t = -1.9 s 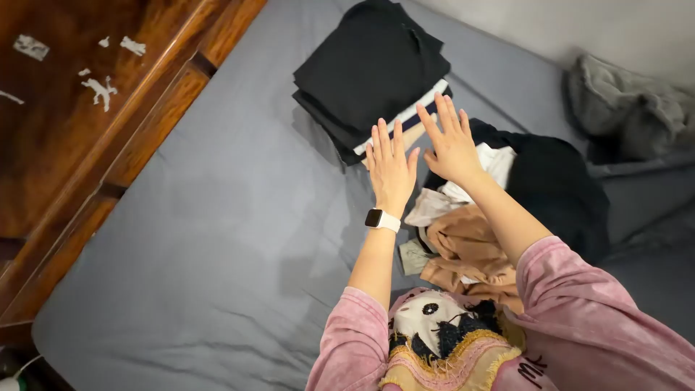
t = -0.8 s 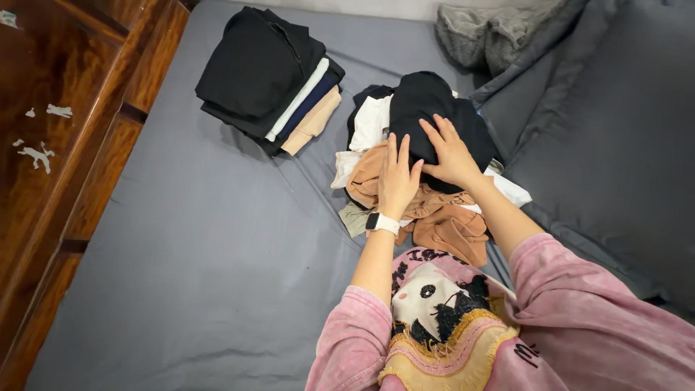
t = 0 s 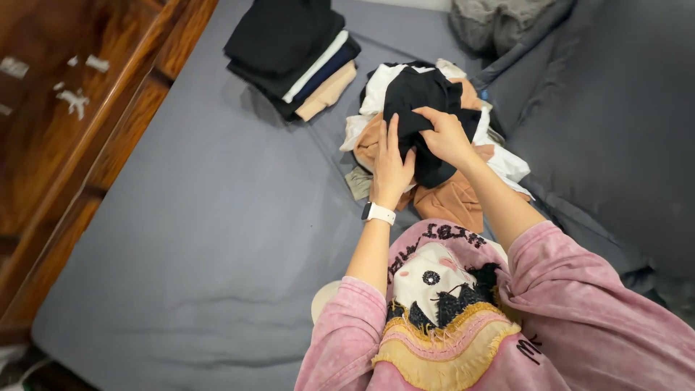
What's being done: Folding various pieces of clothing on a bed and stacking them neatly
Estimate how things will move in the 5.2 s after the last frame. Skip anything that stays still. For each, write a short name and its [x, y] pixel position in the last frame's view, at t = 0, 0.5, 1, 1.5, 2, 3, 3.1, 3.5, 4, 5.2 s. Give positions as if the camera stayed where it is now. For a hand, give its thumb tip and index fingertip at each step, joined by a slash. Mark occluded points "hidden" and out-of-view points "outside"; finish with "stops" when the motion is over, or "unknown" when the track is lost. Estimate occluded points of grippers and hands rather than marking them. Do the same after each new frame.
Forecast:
black short-sleeved shirt: [424, 117] [293, 179] [258, 191] [252, 207] [250, 204] [290, 225] [287, 224] [248, 216] [222, 188] [182, 197]
left hand: [411, 150]/[394, 114] [309, 204]/[275, 174] [263, 226]/[245, 214] [230, 231]/[227, 224] [235, 227]/[231, 220] [287, 225]/[288, 217] [293, 222]/[295, 216] [304, 189]/[259, 206] [223, 214]/[218, 211] [139, 197]/[150, 193]
right hand: [418, 127]/[406, 108] [314, 163]/[292, 154] [280, 170]/[264, 169] [275, 181]/[286, 182] [273, 182]/[271, 181] [324, 213]/[329, 200] [322, 213]/[327, 209] [267, 189]/[278, 189] [223, 151]/[229, 154] [239, 169]/[231, 161]

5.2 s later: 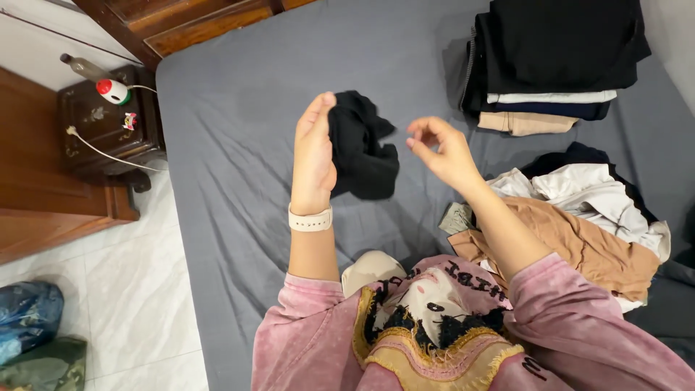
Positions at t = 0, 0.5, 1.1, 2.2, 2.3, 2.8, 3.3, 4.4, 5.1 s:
black short-sleeved shirt: [361, 147] [379, 159] [399, 150] [381, 173] [374, 160] [360, 159] [369, 141] [372, 153] [376, 160]
left hand: [327, 101]/[337, 105] [314, 98]/[320, 107] [345, 140]/[342, 135] [322, 116]/[317, 106] [302, 111]/[294, 100] [291, 131]/[297, 122] [276, 117]/[284, 112] [251, 133]/[257, 122] [314, 109]/[313, 106]
right hand: [409, 142]/[411, 130] [433, 141]/[434, 130] [415, 126]/[408, 106] [441, 159]/[435, 149] [454, 140]/[446, 129] [458, 105]/[454, 89] [456, 85]/[473, 90] [468, 66]/[485, 81] [410, 95]/[411, 85]

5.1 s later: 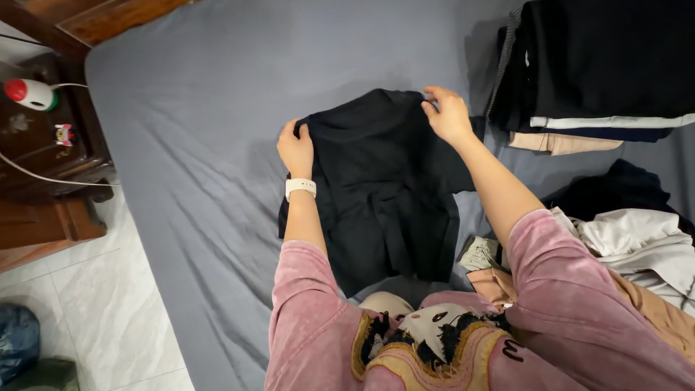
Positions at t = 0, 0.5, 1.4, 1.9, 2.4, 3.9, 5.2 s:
black short-sleeved shirt: [382, 187] [377, 189] [365, 181] [377, 177] [377, 186] [375, 189] [371, 155]
left hand: [303, 126]/[301, 120] [341, 204]/[311, 185] [253, 206]/[254, 205] [335, 142]/[331, 137] [342, 213]/[337, 206] [323, 270]/[311, 266] [291, 197]/[290, 200]
right hand: [423, 103]/[424, 89] [465, 149]/[485, 132] [355, 193]/[351, 167] [417, 186]/[417, 171] [439, 215]/[443, 202] [488, 214]/[483, 204] [474, 160]/[480, 155]

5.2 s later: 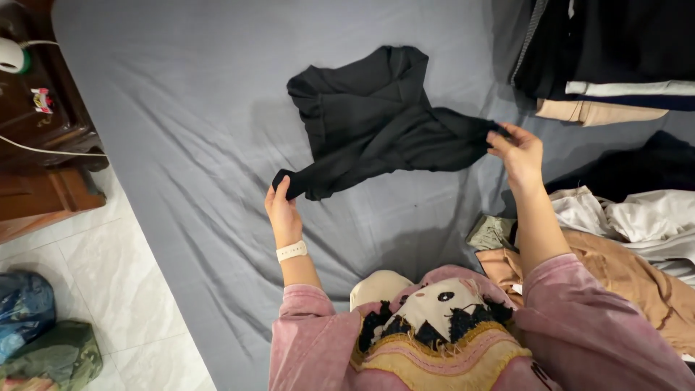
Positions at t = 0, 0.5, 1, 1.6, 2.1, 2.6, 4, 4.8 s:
black short-sleeved shirt: [375, 128] [379, 158] [378, 149] [374, 150] [373, 137] [366, 112] [359, 113] [385, 87]
left hand: [287, 175]/[287, 177] [325, 260]/[321, 262] [376, 251]/[380, 245] [368, 238]/[354, 238] [344, 190]/[337, 183] [299, 99]/[304, 95] [310, 130]/[282, 131] [426, 116]/[403, 94]
right hand: [488, 134]/[495, 128] [488, 215]/[495, 211] [429, 243]/[419, 233] [438, 221]/[449, 209] [443, 160]/[442, 154] [411, 70]/[410, 70] [397, 107]/[414, 73] [440, 98]/[428, 90]

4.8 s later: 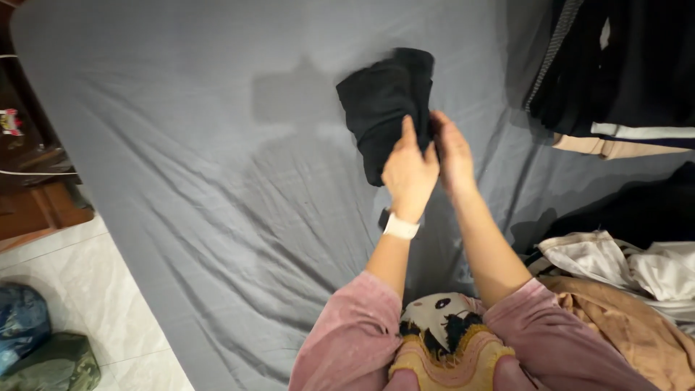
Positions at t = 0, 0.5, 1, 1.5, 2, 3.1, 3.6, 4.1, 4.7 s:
black short-sleeved shirt: [386, 111] [389, 109] [387, 114] [388, 127] [329, 140] [243, 147] [212, 160] [216, 166] [217, 166]
left hand: [431, 146]/[406, 120] [400, 133]/[395, 104] [400, 135]/[397, 107] [394, 162]/[378, 157] [323, 169]/[309, 161] [268, 188]/[222, 179] [226, 201]/[195, 189] [226, 187]/[198, 177] [231, 185]/[203, 175]
right hand: [447, 124]/[433, 112] [402, 134]/[403, 105] [405, 136]/[402, 107] [408, 137]/[434, 115] [346, 142]/[355, 124] [282, 143]/[302, 107] [258, 161]/[258, 127] [267, 160]/[264, 127] [262, 164]/[264, 125]

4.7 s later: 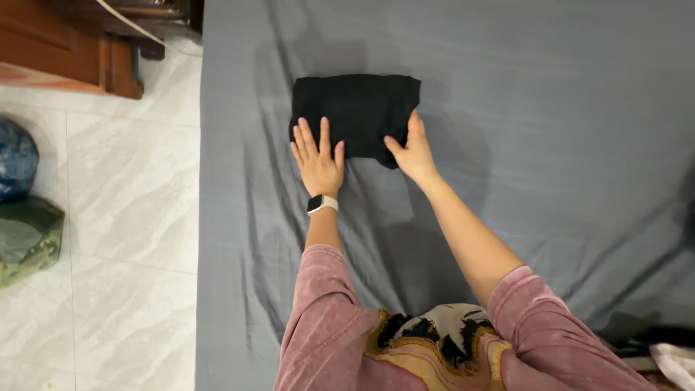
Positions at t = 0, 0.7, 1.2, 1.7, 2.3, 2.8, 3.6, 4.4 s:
black short-sleeved shirt: [355, 117] [356, 133] stops
tan long-sleeved top: outside outside outside outside outside outside [524, 373] [478, 285]
left hand: [342, 142]/[325, 119] [473, 197]/[476, 166] outside outside outside outside outside [520, 303]/[509, 262]
right hand: [386, 136]/[411, 101] [573, 264]/[616, 239] outside outside outside outside outside [515, 379]/[519, 360]

